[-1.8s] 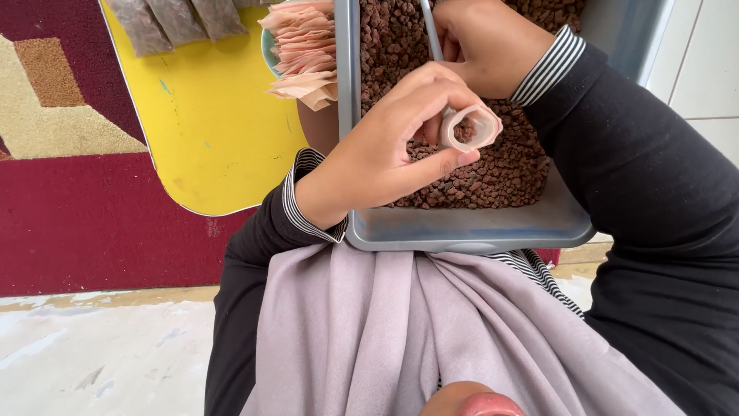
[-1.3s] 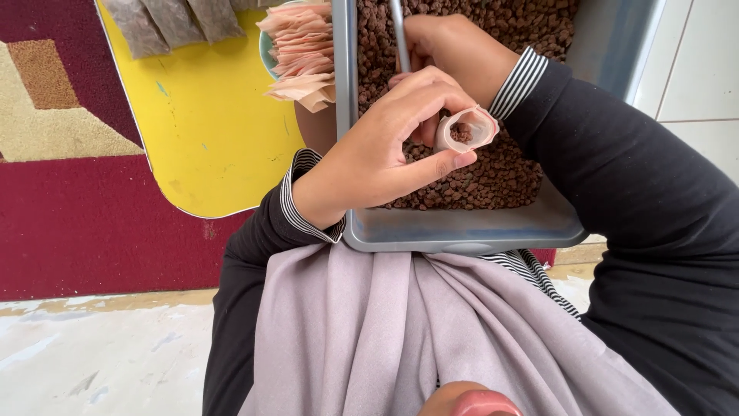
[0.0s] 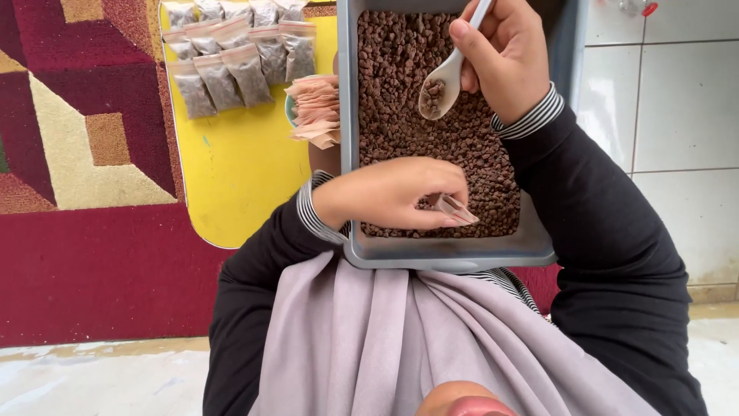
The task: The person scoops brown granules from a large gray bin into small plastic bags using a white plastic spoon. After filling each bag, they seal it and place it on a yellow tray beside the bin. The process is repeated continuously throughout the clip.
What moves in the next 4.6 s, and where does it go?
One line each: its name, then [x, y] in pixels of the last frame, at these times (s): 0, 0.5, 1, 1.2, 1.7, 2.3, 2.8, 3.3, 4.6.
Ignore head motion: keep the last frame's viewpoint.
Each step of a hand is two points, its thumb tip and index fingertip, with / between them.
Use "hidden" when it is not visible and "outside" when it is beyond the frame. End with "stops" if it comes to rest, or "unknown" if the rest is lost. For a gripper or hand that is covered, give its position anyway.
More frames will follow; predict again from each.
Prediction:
white plastic spoon: [457, 55] [484, 55] [482, 58] [494, 68] [496, 80] [512, 77] [528, 51] [467, 118] [462, 131]
small zip bag with granules: [450, 209] [438, 194] [436, 165] [438, 162] [440, 158] [437, 152] [438, 147] [435, 129] [433, 114]
left hand: [459, 223]/[459, 217] [439, 214]/[448, 198] [454, 182]/[463, 160] [450, 183]/[427, 156] [451, 179]/[444, 154] [451, 170]/[451, 144] [451, 150]/[460, 135] [435, 120]/[449, 90] [433, 116]/[439, 103]
right hand: [452, 21]/[461, 31] [484, 6]/[474, 23] [487, 9]/[472, 10] [509, 19]/[491, 12] [504, 44]/[486, 31] [514, 47]/[493, 39] [510, 30]/[504, 31] [424, 165]/[408, 110] [411, 143]/[424, 143]

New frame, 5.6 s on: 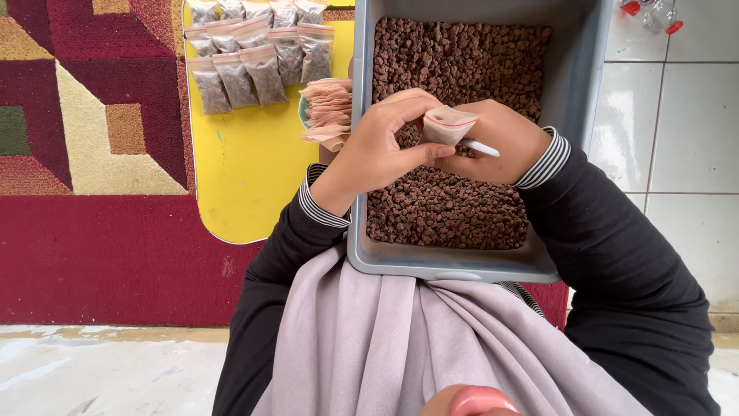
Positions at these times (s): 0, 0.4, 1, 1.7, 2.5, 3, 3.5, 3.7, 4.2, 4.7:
white plastic spoon: [469, 143] [471, 141] [470, 103] [464, 96] [456, 102] [449, 103] [452, 90] [452, 90] [442, 93] [436, 103]
small zip bag with granules: [447, 127] [452, 126] [428, 123] [434, 117] [444, 131] [446, 132] [447, 131] [448, 130] [445, 133] [442, 127]
left hand: [456, 150]/[456, 125] [454, 150]/[455, 124] [454, 140]/[427, 127] [453, 146]/[432, 110] [461, 149]/[460, 119] [463, 145]/[465, 123] [461, 147]/[467, 126] [462, 147]/[468, 128] [459, 149]/[464, 132] [460, 144]/[458, 133]
right hand: [426, 160]/[442, 147] [432, 148]/[448, 149] [455, 112]/[453, 116] [455, 105]/[454, 107] [443, 108]/[450, 114] [431, 115]/[440, 120] [436, 102]/[441, 103] [434, 104]/[439, 104] [428, 130]/[429, 104] [425, 121]/[424, 115]

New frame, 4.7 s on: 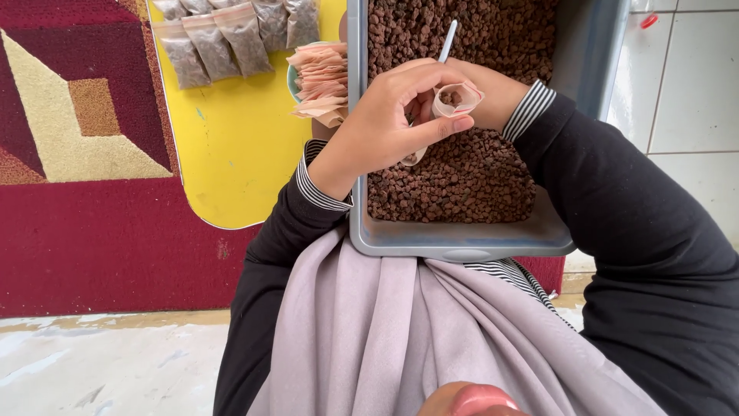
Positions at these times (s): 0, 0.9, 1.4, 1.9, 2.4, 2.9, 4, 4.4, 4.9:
white plastic spoon: [439, 69] [517, 32] [552, 74] [587, 76] [515, 97] [527, 90] [526, 84] [520, 81] [412, 101]
small zip bag with granules: [454, 101] [460, 141] [460, 139] [453, 106] [444, 116] [452, 106] [454, 78] [455, 84] [371, 105]
left hand: [476, 120]/[472, 106] [477, 163]/[471, 144] [480, 159]/[473, 140] [463, 113]/[492, 81] [455, 95]/[456, 98] [443, 85]/[446, 87] [459, 100]/[459, 68] [456, 113]/[449, 89] [358, 128]/[343, 101]
right hand: [427, 90]/[426, 83] outside [581, 43]/[557, 43] [576, 61]/[531, 68] [461, 98]/[475, 97] [475, 90]/[487, 89] [475, 77]/[484, 71] [471, 63]/[482, 67] [372, 112]/[387, 88]

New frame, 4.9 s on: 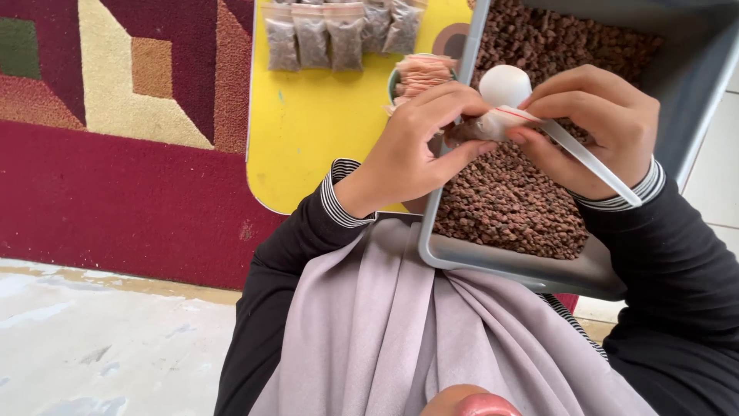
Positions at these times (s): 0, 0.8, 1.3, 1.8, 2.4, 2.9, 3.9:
white plastic spoon: [554, 131] [448, 4] [402, 16] [402, 18] [391, 15] [436, 86] [556, 85]
small zip bag with granules: [494, 125] [377, 11] [376, 38] [373, 48] [378, 42] stops
empty small zip bag: hidden hidden hidden hidden hidden [391, 105] [488, 105]
left hand: [497, 145]/[490, 118] [349, 32]/[342, 13] [357, 56]/[347, 43] [340, 59]/[348, 40] [351, 29]/[353, 31] [392, 103]/[396, 73] [436, 100]/[439, 87]
right hand: [512, 133]/[525, 113] outside [384, 15]/[385, 8] [381, 18]/[390, 14] [365, 9]/[364, 4] [418, 113]/[412, 92] [516, 111]/[518, 90]

